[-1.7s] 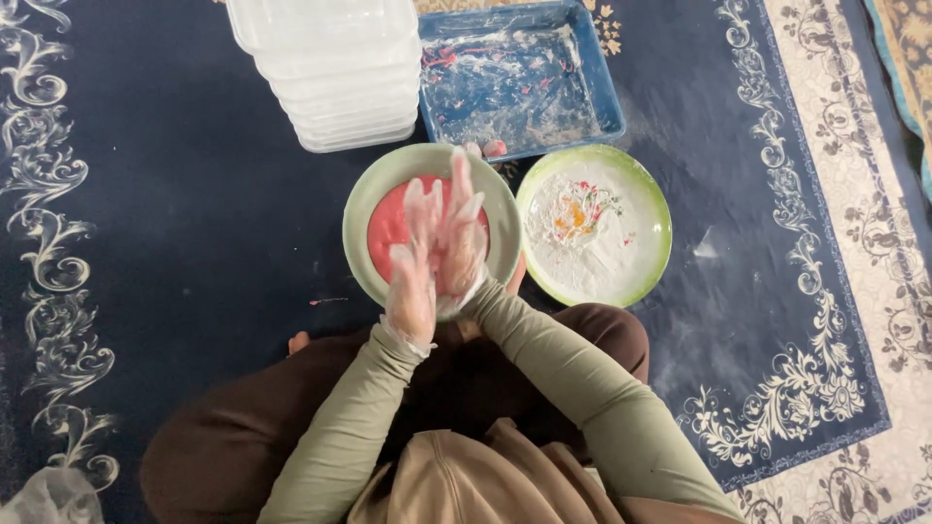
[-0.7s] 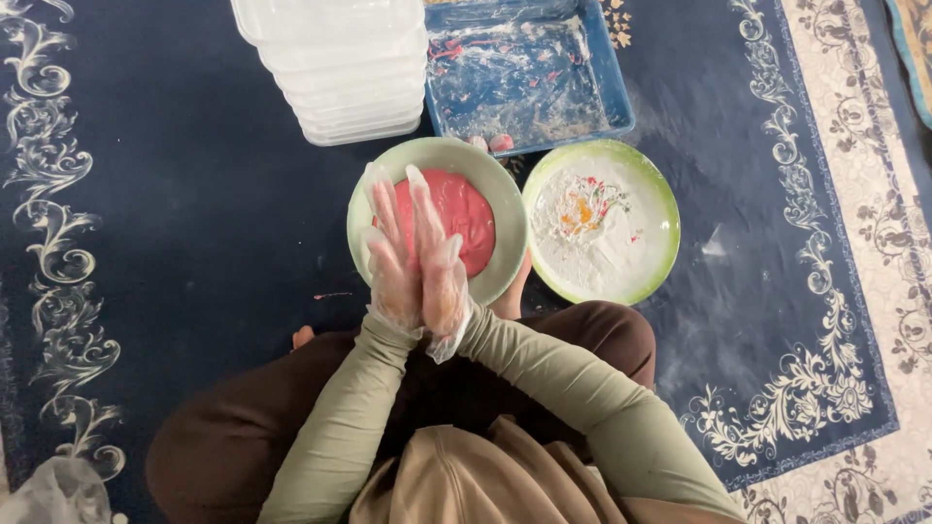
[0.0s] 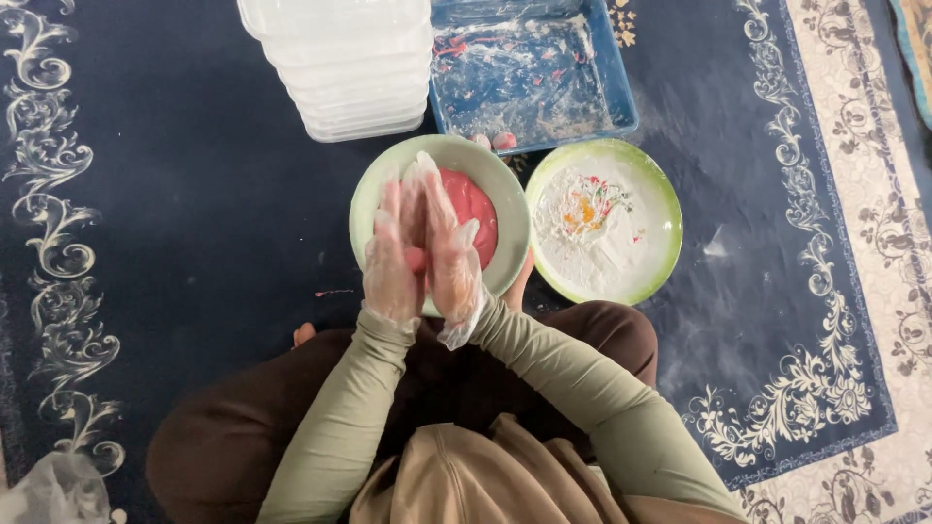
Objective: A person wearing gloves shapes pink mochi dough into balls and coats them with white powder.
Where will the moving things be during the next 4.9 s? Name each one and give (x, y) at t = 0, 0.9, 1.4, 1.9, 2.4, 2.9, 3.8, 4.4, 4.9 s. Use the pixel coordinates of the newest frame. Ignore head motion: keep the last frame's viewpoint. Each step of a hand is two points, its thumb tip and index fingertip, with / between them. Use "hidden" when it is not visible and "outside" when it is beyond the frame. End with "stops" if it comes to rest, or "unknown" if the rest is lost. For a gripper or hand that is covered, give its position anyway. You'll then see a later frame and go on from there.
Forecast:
small pink mochi ball: (415, 259) (488, 160) (527, 141) stops
piece of pink mochi dough: hidden hidden hidden hidden hidden hidden (443, 225) (421, 226) (434, 221)
left hand: (395, 217)/(415, 178) (364, 211)/(344, 159) (362, 201)/(340, 150) (358, 203)/(342, 160) (402, 216)/(409, 196) (425, 224)/(423, 197) (447, 236)/(458, 216) (432, 227)/(431, 207) (446, 224)/(443, 201)
right hand: (449, 227)/(424, 188) (478, 155)/(477, 146) (525, 135)/(523, 142) (519, 123)/(513, 108) (442, 218)/(454, 216) (458, 237)/(457, 230) (435, 220)/(450, 204) (455, 217)/(451, 222) (440, 235)/(433, 216)

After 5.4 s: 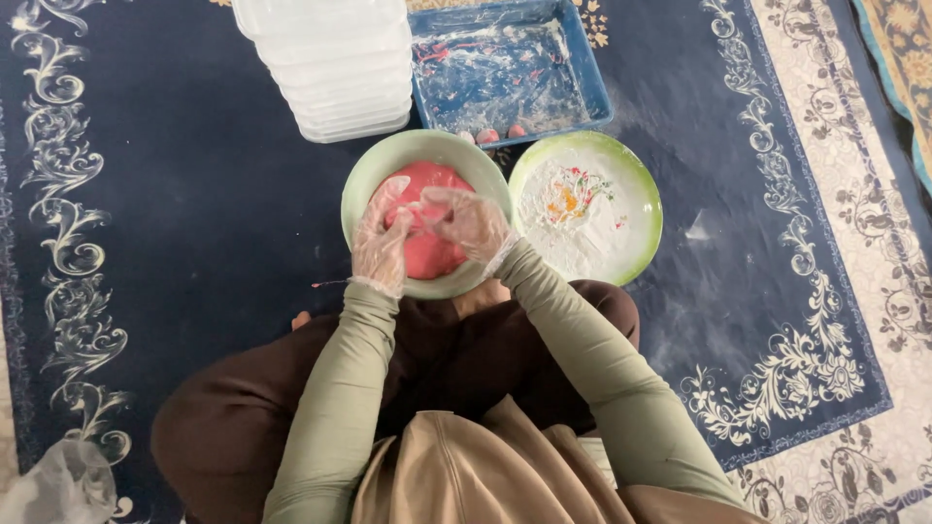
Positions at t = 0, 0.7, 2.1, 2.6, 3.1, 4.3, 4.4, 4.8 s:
piece of pink mochi dough: (408, 217) (375, 211) (411, 208) (426, 212) (406, 226) (420, 221) (422, 220) (441, 216)
left hand: (412, 212)/(404, 183) (366, 207)/(373, 188) (407, 211)/(394, 177) (420, 209)/(414, 197) (427, 210)/(387, 176) (422, 223)/(394, 182) (428, 227)/(401, 180) (430, 232)/(403, 177)
right hand: (421, 229)/(424, 202) (426, 236)/(430, 232) (405, 221)/(410, 195) (433, 203)/(436, 197) (412, 216)/(416, 196) (410, 230)/(415, 209) (416, 235)/(418, 219) (457, 182)/(463, 183)

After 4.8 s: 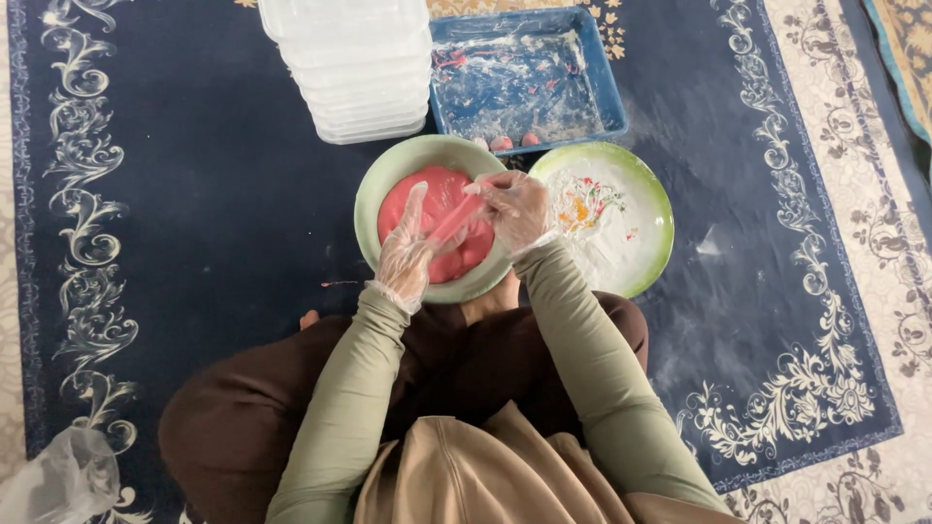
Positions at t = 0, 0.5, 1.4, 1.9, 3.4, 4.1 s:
piece of pink mochi dough: (454, 218) (428, 232) (435, 220) (435, 206) (471, 222) (433, 216)
left hand: (443, 233)/(419, 179) (405, 215)/(387, 185) (439, 222)/(431, 219) (390, 207)/(396, 208) (445, 244)/(450, 229) (415, 213)/(420, 212)
right hand: (471, 185)/(477, 186) (421, 235)/(412, 216) (427, 220)/(435, 203) (471, 189)/(480, 183) (493, 183)/(494, 176) (448, 207)/(455, 191)

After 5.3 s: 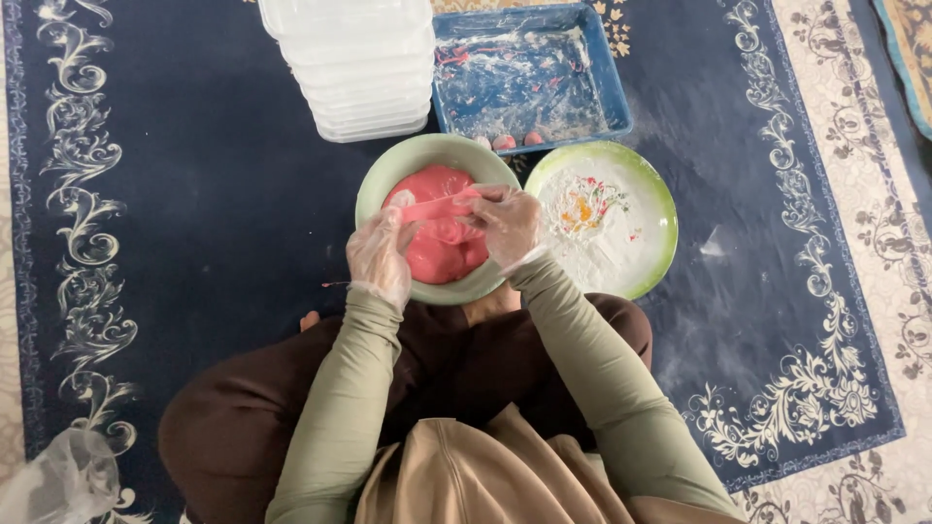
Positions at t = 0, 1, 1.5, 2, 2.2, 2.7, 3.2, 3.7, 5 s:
piece of pink mochi dough: (435, 208) (443, 223) (454, 229) (434, 228) (429, 221) (432, 217) (433, 216) (449, 229) (434, 225)
left hand: (398, 199)/(402, 201) (444, 223)/(442, 198) (437, 243)/(448, 220) (418, 214)/(428, 223) (402, 212)/(417, 213) (446, 230)/(427, 205) (449, 228)/(427, 193) (452, 252)/(448, 199) (414, 239)/(423, 206)
right hand: (461, 204)/(459, 195) (444, 209)/(448, 217) (444, 204)/(453, 215) (436, 230)/(436, 207) (452, 213)/(452, 203) (445, 213)/(445, 197) (450, 203)/(448, 196) (455, 206)/(459, 204) (448, 206)/(450, 195)

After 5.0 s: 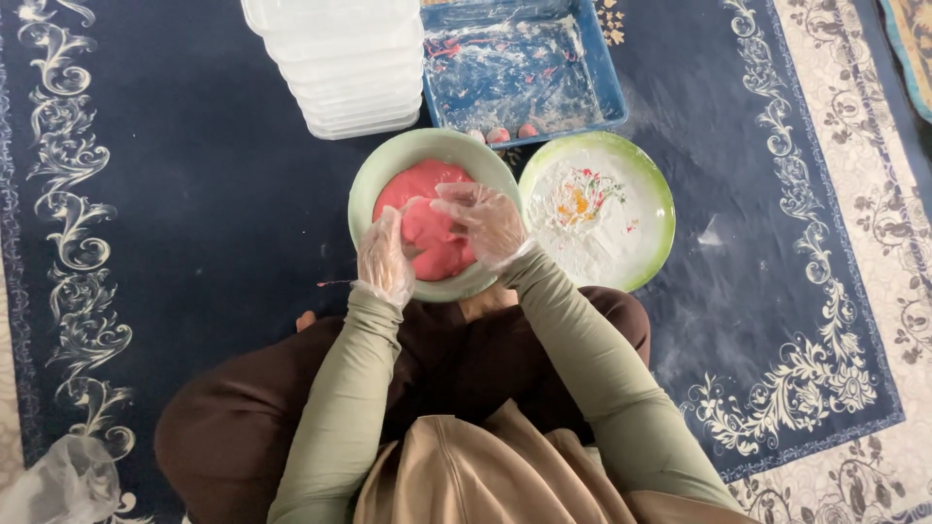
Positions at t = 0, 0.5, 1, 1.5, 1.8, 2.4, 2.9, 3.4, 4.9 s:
left hand: (405, 237)/(414, 204) (428, 231)/(427, 203) (436, 229)/(418, 210) (437, 229)/(437, 223) (419, 228)/(414, 216) (425, 218)/(429, 214) (434, 234)/(437, 212) (433, 219)/(428, 213) (399, 201)/(402, 214)
right hand: (439, 203)/(441, 191) (432, 210)/(445, 176) (430, 268)/(421, 201) (425, 224)/(437, 199) (431, 220)/(431, 201) (434, 218)/(422, 202) (434, 215)/(427, 210) (427, 221)/(430, 212) (420, 234)/(418, 207)

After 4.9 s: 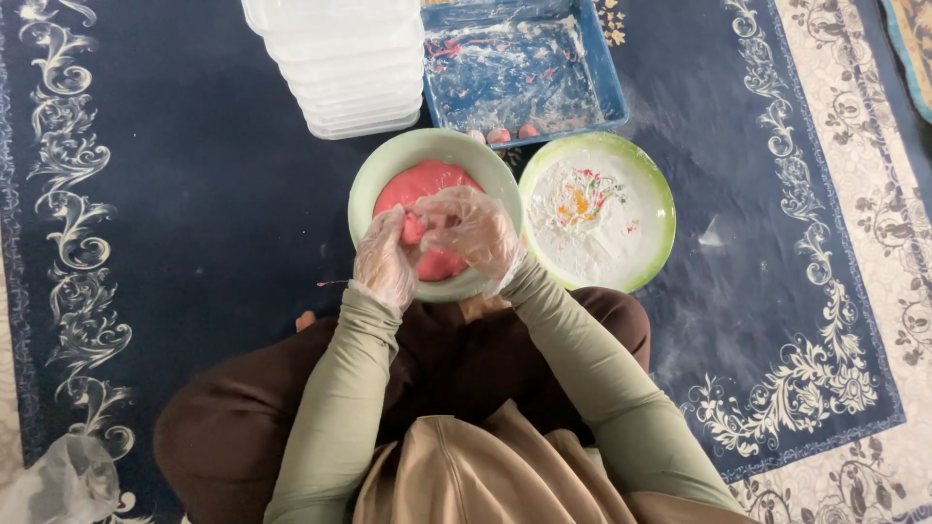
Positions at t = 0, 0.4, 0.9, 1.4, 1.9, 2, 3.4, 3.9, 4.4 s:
piece of pink mochi dough: (414, 229) (427, 233) (415, 221) (433, 219) (435, 203) (440, 202) (408, 250) (411, 250) (415, 250)
left hand: (401, 201)/(403, 215) (418, 212)/(423, 226) (400, 212)/(414, 211) (417, 216)/(430, 226) (405, 206)/(419, 209) (388, 201)/(406, 199) (393, 208)/(389, 174) (379, 243)/(405, 181) (355, 216)/(398, 172)
right hand: (422, 235)/(420, 208) (430, 216)/(429, 217) (414, 248)/(410, 216) (432, 210)/(424, 211) (418, 221)/(428, 198) (424, 217)/(431, 197) (507, 210)/(438, 162) (426, 232)/(416, 186) (451, 198)/(437, 151)

